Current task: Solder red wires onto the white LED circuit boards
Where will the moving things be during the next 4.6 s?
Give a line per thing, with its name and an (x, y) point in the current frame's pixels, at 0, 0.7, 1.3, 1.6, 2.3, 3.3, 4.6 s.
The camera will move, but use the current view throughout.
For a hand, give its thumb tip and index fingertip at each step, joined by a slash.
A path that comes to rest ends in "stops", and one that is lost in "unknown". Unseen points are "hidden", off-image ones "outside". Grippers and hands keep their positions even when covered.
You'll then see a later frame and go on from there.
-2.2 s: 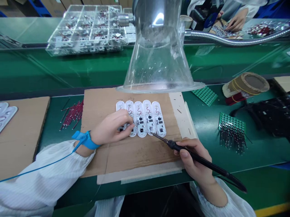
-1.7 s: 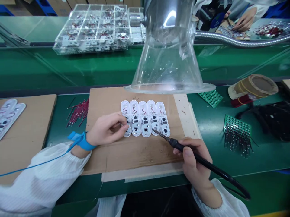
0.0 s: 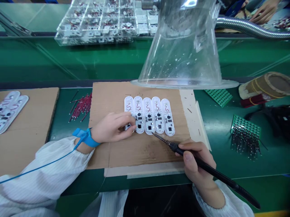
black soldering iron: (195, 159) (197, 159) (193, 158) (194, 158) (186, 154) (185, 153) (180, 153)
thin silver solder wire: (110, 145) (110, 145) (110, 146) (106, 147) (99, 145) stops
left hand: (135, 125)/(132, 128) (134, 125)/(132, 129) (135, 125)/(133, 129) (128, 125)/(129, 128) (121, 122)/(120, 124) (124, 123)/(123, 125) (123, 124)/(122, 126)
right hand: (182, 152)/(181, 148) (185, 152)/(183, 147) (179, 153)/(178, 147) (183, 153)/(180, 147) (175, 148)/(173, 143) (173, 147)/(171, 143) (167, 151)/(166, 144)

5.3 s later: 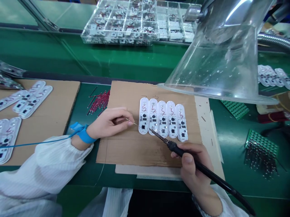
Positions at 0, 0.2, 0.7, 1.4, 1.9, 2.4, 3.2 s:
black soldering iron: (192, 160) (189, 159) (187, 159) (183, 157) (182, 157) (185, 157) (243, 161)
right hand: (180, 153)/(179, 147) (177, 151)/(174, 147) (175, 152)/(173, 147) (171, 153)/(170, 147) (170, 154)/(169, 147) (175, 159)/(171, 147) (217, 149)/(224, 147)

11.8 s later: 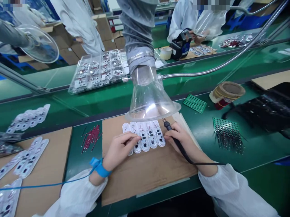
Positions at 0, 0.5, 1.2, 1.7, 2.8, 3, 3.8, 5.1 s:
black soldering iron: (177, 142) (195, 128) (191, 133) (191, 133) (188, 134) (189, 133) (179, 130) (178, 133)
left hand: (140, 136)/(140, 141) (130, 127)/(130, 129) (133, 128)/(133, 130) (134, 128)/(134, 131) (130, 126)/(130, 128) (125, 125)/(125, 127) (130, 127)/(129, 130) (129, 126)/(128, 129)
right hand: (164, 133)/(163, 139) (186, 126)/(185, 125) (179, 130)/(179, 130) (179, 129)/(179, 130) (175, 131)/(175, 131) (176, 129)/(177, 128) (170, 126)/(170, 129) (167, 131)/(167, 131)

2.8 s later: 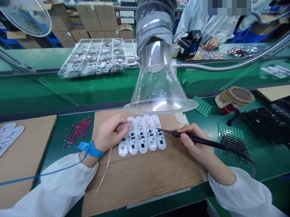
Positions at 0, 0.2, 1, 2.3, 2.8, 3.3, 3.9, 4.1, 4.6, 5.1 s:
black soldering iron: (195, 139) (198, 137) (185, 133) (183, 137) (181, 138) (177, 139) (180, 138) (177, 139) (174, 142) (181, 140)
thin silver solder wire: (111, 151) (107, 149) (108, 149) (108, 149) (105, 149) (106, 149) (106, 148) (106, 148) (105, 151) (94, 154)
left hand: (128, 123)/(128, 125) (122, 121)/(121, 123) (127, 123)/(126, 127) (126, 123)/(125, 126) (123, 123)/(122, 125) (126, 124)/(124, 126) (122, 122)/(122, 124) (123, 122)/(122, 125) (126, 124)/(125, 127) (112, 124)/(113, 124)
right hand: (180, 133)/(179, 134) (183, 131)/(182, 131) (175, 128)/(174, 130) (170, 132)/(170, 133) (169, 134)/(168, 134) (165, 136)/(164, 134) (168, 136)/(167, 134) (164, 138)/(163, 135) (160, 138)/(161, 138) (169, 134)/(170, 136)

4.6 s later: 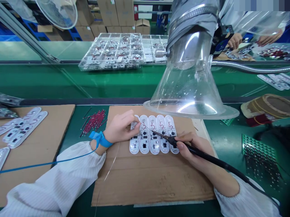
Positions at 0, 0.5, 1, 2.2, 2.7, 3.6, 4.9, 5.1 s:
black soldering iron: (192, 149) (200, 148) (187, 149) (180, 150) (178, 149) (172, 149) (166, 150) (165, 149)
thin silver solder wire: (118, 146) (108, 148) (108, 148) (108, 149) stops
left hand: (139, 123)/(138, 125) (126, 121)/(127, 121) (127, 125)/(125, 127) (127, 125)/(125, 127) (128, 126)/(126, 128) (124, 124)/(122, 126) stops
right hand: (175, 142)/(175, 142) (187, 139)/(186, 142) (173, 139)/(173, 140) (166, 139)/(166, 142) (165, 139)/(165, 142) (159, 138)/(159, 141) (154, 139)/(153, 141) (153, 140)/(152, 141)

